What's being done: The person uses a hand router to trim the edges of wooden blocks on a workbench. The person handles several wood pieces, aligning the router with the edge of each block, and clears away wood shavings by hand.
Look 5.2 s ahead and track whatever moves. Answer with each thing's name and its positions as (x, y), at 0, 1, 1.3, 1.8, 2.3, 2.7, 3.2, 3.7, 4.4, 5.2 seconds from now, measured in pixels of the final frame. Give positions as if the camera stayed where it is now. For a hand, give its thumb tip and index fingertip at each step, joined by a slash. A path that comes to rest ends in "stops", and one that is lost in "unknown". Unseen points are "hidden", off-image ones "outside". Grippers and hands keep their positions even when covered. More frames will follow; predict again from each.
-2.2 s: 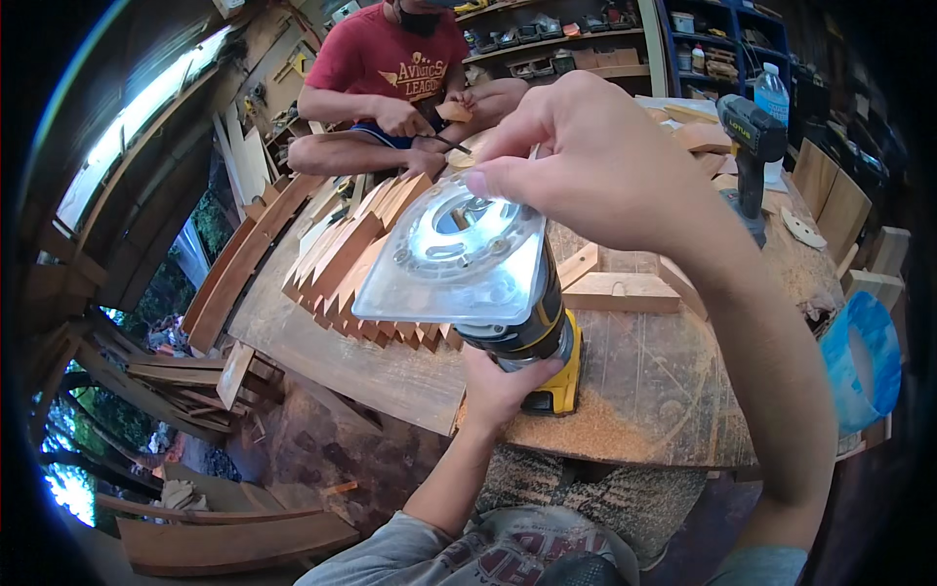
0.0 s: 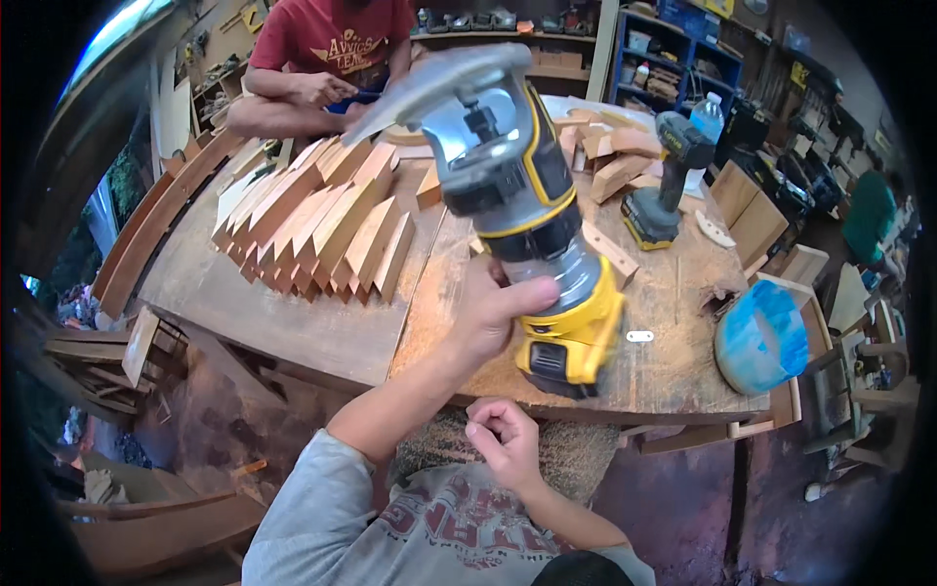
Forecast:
yellow and black DeWalt hand router: (524, 220) (635, 317) (722, 248) (690, 191) (712, 195) (672, 193) (615, 198) (584, 185) (609, 149) (578, 191)
pale angled wooden block: (533, 255) (533, 255) (533, 255) (543, 257) (553, 260) (553, 251) (528, 240) (500, 237) stops
left hand: (549, 286)/(555, 241) (593, 216)/(712, 274) (658, 151)/(722, 359) (729, 221)/(690, 146) (525, 272)/(530, 236) (533, 264)/(533, 239) (509, 247)/(518, 217) (494, 217)/(506, 204) (579, 162)/(561, 103) (522, 288)/(504, 224)
right hand: (469, 426)/(475, 411) (670, 261)/(692, 209) (677, 263)/(711, 213) (685, 199)/(697, 157) (718, 174)/(719, 131) (671, 181)/(678, 136) (609, 189)/(620, 139) (575, 184)/(585, 144) (611, 173)/(603, 154) (587, 177)/(583, 145)

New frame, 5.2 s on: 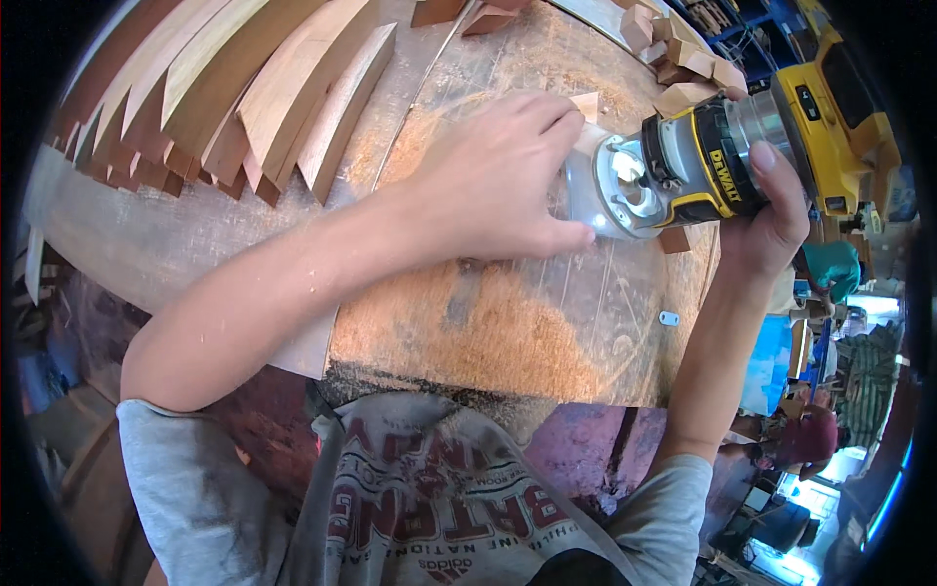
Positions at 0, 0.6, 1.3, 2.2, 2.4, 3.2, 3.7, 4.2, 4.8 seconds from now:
yellow and black DeWalt hand router: (739, 154) (722, 155) (711, 147) (703, 148) (705, 146) (724, 159) (696, 139) (701, 127) (779, 116)
left hand: (575, 224)/(575, 107) (571, 216)/(576, 101) (576, 211)/(575, 96) (572, 200)/(569, 98) (577, 213)/(574, 94) (578, 210)/(571, 91) (577, 210)/(568, 90) (577, 211)/(567, 88) (786, 173)/outside
right hand: (760, 146)/(756, 91) (770, 141)/(750, 86) (776, 143)/(751, 105) (765, 126)/(745, 128) (771, 134)/(749, 131) (723, 127)/(708, 124) (758, 131)/(735, 104) (739, 121)/(741, 94) (713, 107)/(736, 67)

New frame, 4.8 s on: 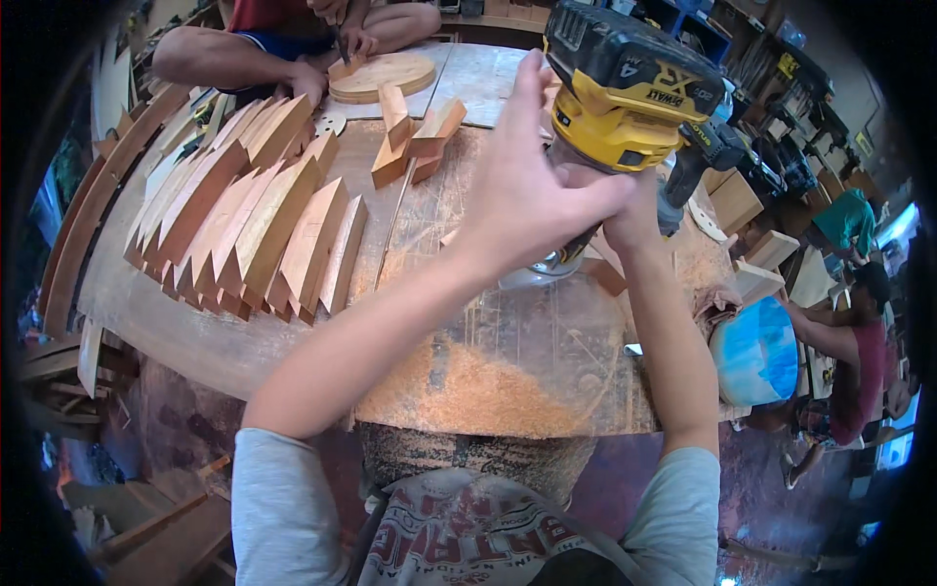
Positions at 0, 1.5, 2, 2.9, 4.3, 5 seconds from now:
yellow and black DeWalt hand router: (608, 139) (712, 316) (732, 318) (758, 329) (730, 314) (730, 314)
pale angled wooden block: (498, 233) (498, 233) (550, 241) (537, 245) (542, 330) (543, 346)
small metal keyhole plate: (634, 350) hidden hidden hidden (526, 369) (551, 364)
left hand: (617, 182)/(539, 61) (495, 200)/(499, 160) (568, 278)/(571, 263) (611, 328)/(604, 325) (512, 376)/(497, 370) (509, 374)/(502, 335)
right hand: (562, 168)/(574, 121) (712, 340)/(717, 251) (734, 350)/(743, 259) (743, 350)/(766, 284) (593, 395)/(603, 373) (557, 365)/(583, 358)

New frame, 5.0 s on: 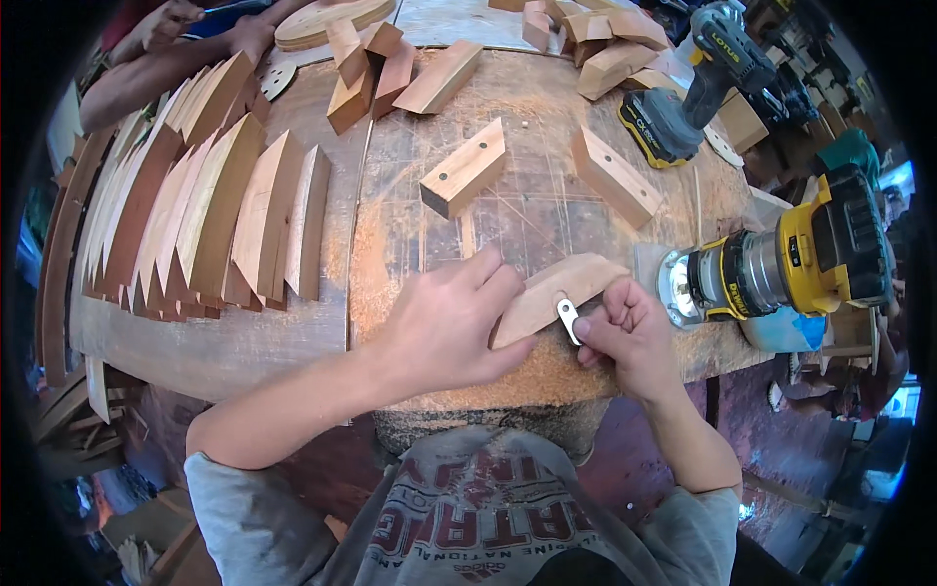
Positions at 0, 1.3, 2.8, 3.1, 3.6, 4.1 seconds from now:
pale angled wooden block: (556, 296) (566, 131) (565, 8) stops
pinkish angled wooden block: (439, 78) (439, 78) (622, 99) (580, 200) (549, 177) (552, 176)
small metal keyhole plate: (570, 321) (566, 327) (617, 318) (598, 309) (548, 331) (548, 331)
left hand: (521, 335)/(509, 291) (544, 117)/(500, 89) (589, 127)/(566, 86) (563, 218)/(567, 168) (522, 187)/(509, 148) (520, 186)/(515, 144)
right hand: (576, 319)/(604, 308) (570, 331)/(583, 328) (621, 321)/(627, 312) (605, 312)/(607, 294) (690, 334)/(717, 310) (745, 280)/(780, 229)

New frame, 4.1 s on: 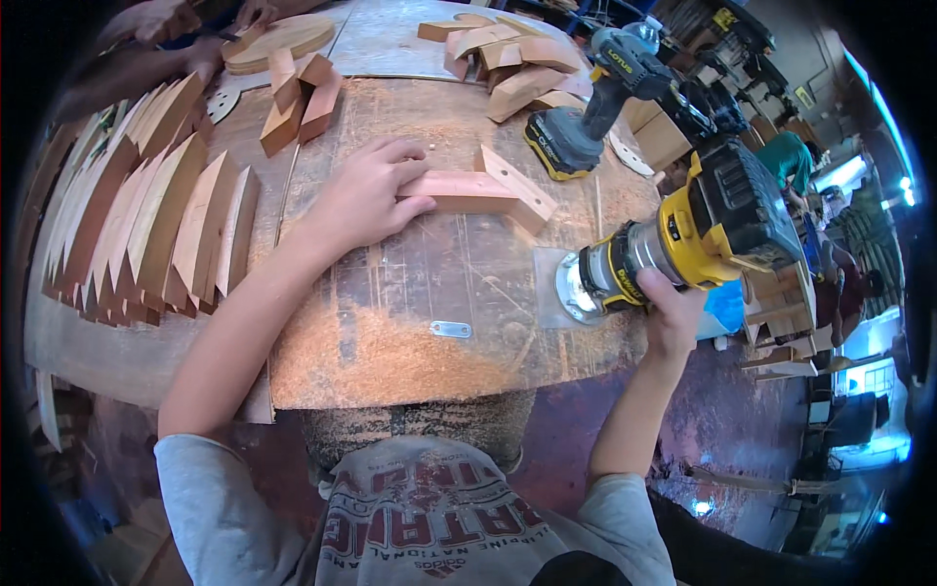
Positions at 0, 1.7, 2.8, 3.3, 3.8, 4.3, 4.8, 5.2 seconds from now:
yellow and black DeWalt hand router: (666, 246) (517, 82) (475, 132) (465, 134) (461, 133) (461, 132) (464, 130) (454, 129)
pinkish angled wooden block: (457, 190) (393, 186) stops
left hand: (427, 201)/(424, 163) (576, 117)/outside (415, 262)/(382, 165) stops
right hand: (644, 270)/(681, 221) (492, 113)/(502, 77) (507, 110)/(507, 62) (517, 104)/(512, 61) (510, 107)/(507, 58) (511, 99)/(505, 62) (519, 98)/(506, 69) (500, 103)/(496, 81)

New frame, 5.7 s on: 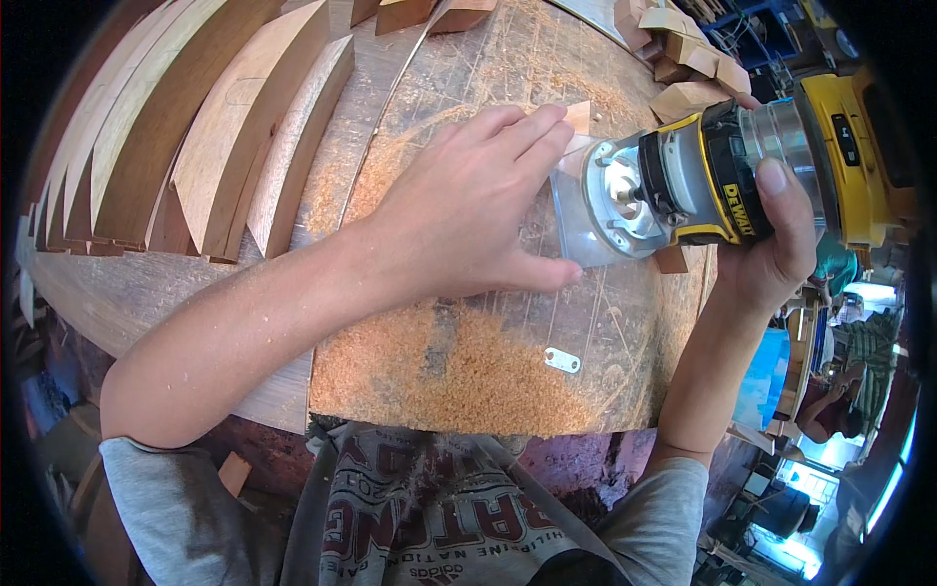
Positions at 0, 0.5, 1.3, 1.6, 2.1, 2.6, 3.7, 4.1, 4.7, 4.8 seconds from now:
yellow and black DeWalt hand router: (735, 173) (733, 166) (732, 165) (732, 162) (722, 159) (731, 162) stops
left hand: (557, 260)/(564, 119) (561, 256)/(568, 114) (561, 253)/(564, 113) (560, 251)/(565, 111) (546, 246)/(565, 108) (541, 244)/(568, 104) (542, 244)/(565, 107) (539, 247)/(563, 110) stops
right hand: (767, 159)/(756, 111) (774, 159)/(753, 107) (768, 153)/(744, 100) (769, 148)/(742, 99) (758, 151)/(743, 109) (755, 158)/(752, 131) (755, 154)/(750, 129) (754, 154)/(748, 123) (752, 165)/(747, 136) (751, 165)/(746, 136)

